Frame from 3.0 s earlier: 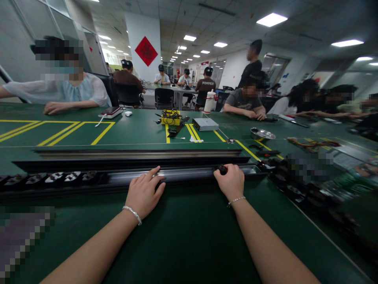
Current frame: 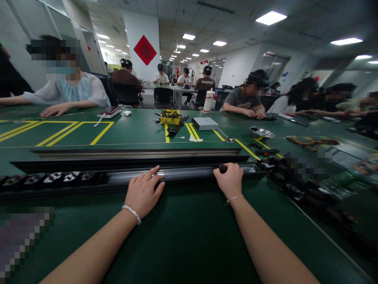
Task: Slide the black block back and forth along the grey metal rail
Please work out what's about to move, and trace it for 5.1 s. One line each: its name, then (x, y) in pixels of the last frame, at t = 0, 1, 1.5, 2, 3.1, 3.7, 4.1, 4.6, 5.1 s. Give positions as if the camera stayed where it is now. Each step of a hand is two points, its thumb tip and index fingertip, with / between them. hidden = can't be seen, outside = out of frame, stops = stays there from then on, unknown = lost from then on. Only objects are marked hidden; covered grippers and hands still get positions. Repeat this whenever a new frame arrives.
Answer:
small black block: (223, 168) (225, 168) (225, 168) (226, 168) (227, 167) (230, 167) stops
right hand: (219, 169)/(222, 168) (220, 169)/(224, 168) (221, 169)/(223, 165) (221, 168)/(223, 166) (224, 168)/(225, 165) (225, 168)/(226, 165) (226, 168)/(226, 165) stops

